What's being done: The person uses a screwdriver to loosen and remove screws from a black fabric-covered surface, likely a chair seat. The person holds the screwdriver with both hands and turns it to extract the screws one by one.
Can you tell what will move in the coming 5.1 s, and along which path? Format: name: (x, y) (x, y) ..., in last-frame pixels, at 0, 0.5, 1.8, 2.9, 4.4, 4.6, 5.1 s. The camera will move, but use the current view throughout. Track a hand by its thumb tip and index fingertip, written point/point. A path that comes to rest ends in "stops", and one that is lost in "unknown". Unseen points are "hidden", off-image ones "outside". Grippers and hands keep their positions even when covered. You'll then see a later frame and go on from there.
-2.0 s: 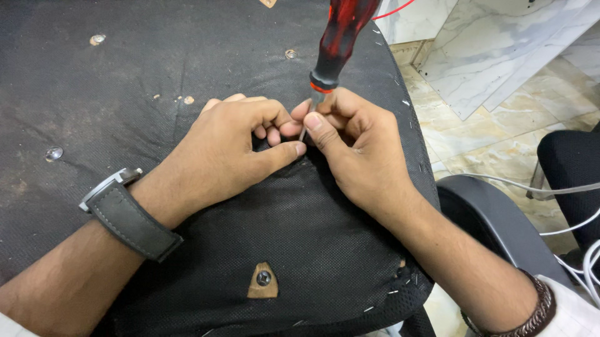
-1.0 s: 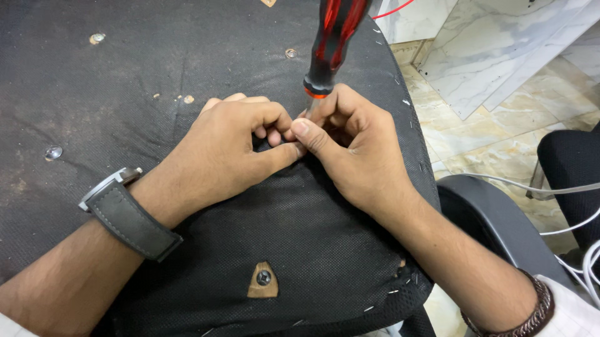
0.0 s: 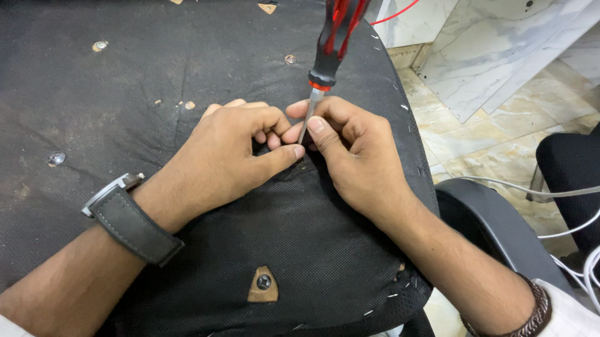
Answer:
red and black screwdriver: (326, 65) (326, 67) (324, 74) (314, 74) (303, 72) (302, 71) (306, 76)
right hand: (312, 120)/(292, 118) (307, 123)/(293, 123) (302, 131)/(305, 136) (298, 133)/(304, 136) (302, 129)/(286, 128) (305, 126)/(285, 125) (295, 134)/(295, 134)

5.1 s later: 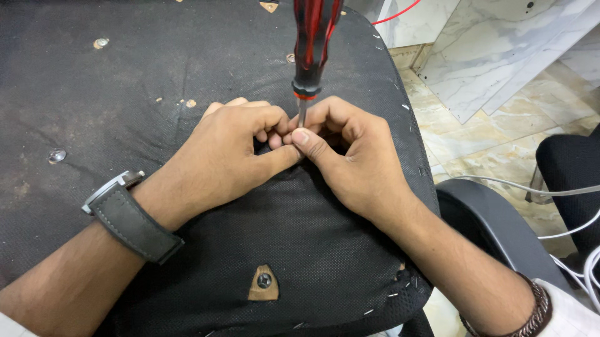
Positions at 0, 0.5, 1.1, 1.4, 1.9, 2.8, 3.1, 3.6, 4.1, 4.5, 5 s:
red and black screwdriver: (308, 73) (317, 67) (318, 72) (316, 67) (306, 68) (320, 70) (317, 81) (318, 79) (318, 78) (323, 67) (317, 66)
right hand: (297, 132)/(296, 132) (304, 128)/(294, 128) (304, 130)/(291, 132) (302, 132)/(295, 127) (295, 135)/(292, 125) (302, 126)/(287, 126) (294, 135)/(307, 141) (294, 135)/(308, 136) (299, 130)/(300, 135) (306, 123)/(292, 129) (303, 129)/(294, 129)

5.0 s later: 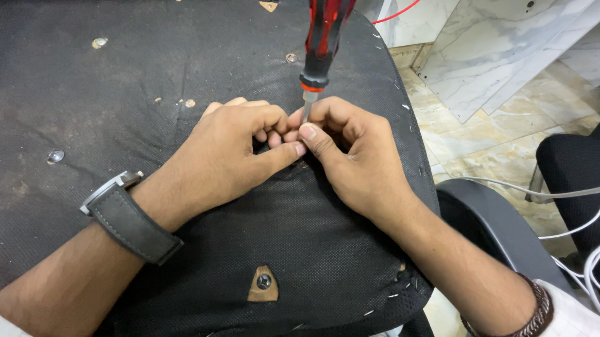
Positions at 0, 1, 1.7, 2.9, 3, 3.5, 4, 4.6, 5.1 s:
red and black screwdriver: (318, 66) (318, 64) (308, 72) (340, 75) (338, 72) (339, 77) (335, 76) (339, 73) (337, 70)
right hand: (304, 128)/(295, 128) (300, 132)/(291, 121) (293, 138)/(302, 134) (305, 124)/(301, 121) (314, 119)/(299, 114) stops

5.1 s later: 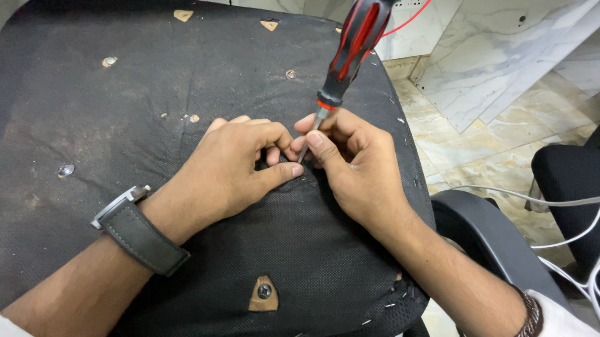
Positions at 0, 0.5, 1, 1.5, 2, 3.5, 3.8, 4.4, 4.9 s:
red and black screwdriver: (336, 85) (335, 87) (336, 91) (336, 88) (331, 91) (328, 90) (327, 93) (329, 96) (330, 91)
right hand: (312, 134)/(303, 127) (308, 138)/(299, 135) (310, 138)/(301, 136) (312, 137)/(301, 134) (310, 141)/(302, 140) (309, 141)/(296, 140) (307, 143)/(300, 142) (303, 146)/(310, 146) (306, 142)/(300, 138)

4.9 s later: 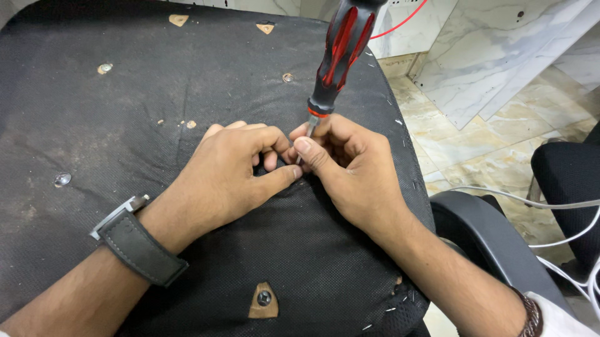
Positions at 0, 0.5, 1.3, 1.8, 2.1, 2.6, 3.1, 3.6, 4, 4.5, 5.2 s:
red and black screwdriver: (325, 92) (328, 94) (366, 71) (383, 99) (365, 106) (384, 119) (375, 102) (363, 110) (372, 86) (356, 88) (336, 111)
left hand: (298, 176)/(284, 169) (298, 177)/(286, 165) (231, 121)/(236, 106) (270, 202)/(268, 177) (246, 209)/(245, 188) (245, 206)/(249, 185) (237, 195)/(255, 185) (179, 185)/(185, 176) (161, 146)/(155, 140) (196, 203)/(182, 165) (301, 230)/(295, 209)
right hand: (302, 143)/(296, 139) (302, 144)/(298, 143) (326, 123)/(322, 131) (327, 138)/(322, 138) (316, 147)/(316, 146) (326, 154)/(323, 152) (326, 136)/(326, 132) (311, 140)/(311, 137) (318, 114)/(312, 116) (322, 118)/(316, 124) (315, 152)/(311, 159)

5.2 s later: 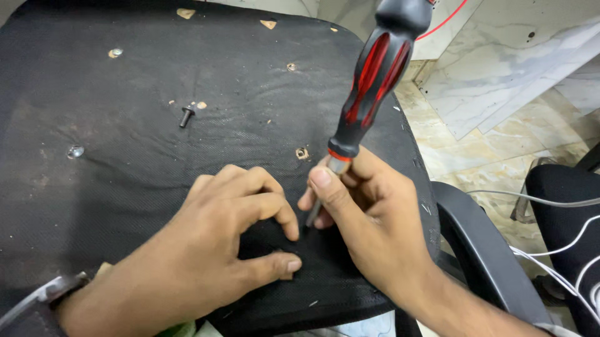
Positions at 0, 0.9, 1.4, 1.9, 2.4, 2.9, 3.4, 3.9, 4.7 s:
red and black screwdriver: (354, 124) (328, 142) (300, 149) (279, 154) (290, 145) (281, 140) (266, 142) (265, 154) (309, 146)
left hand: (295, 274)/(290, 244) (287, 258)/(283, 231) (285, 258)/(291, 215) (288, 255)/(277, 224) (293, 252)/(282, 222) (296, 254)/(272, 231) (299, 254)/(281, 224) (301, 252)/(275, 231) (305, 254)/(281, 231)
right hand: (321, 177)/(315, 183) (299, 204)/(293, 192) (286, 211)/(283, 200) (289, 210)/(280, 212) (292, 202)/(286, 202) (296, 189)/(275, 194) (287, 194)/(265, 200) (274, 217)/(267, 216) (289, 207)/(285, 196)

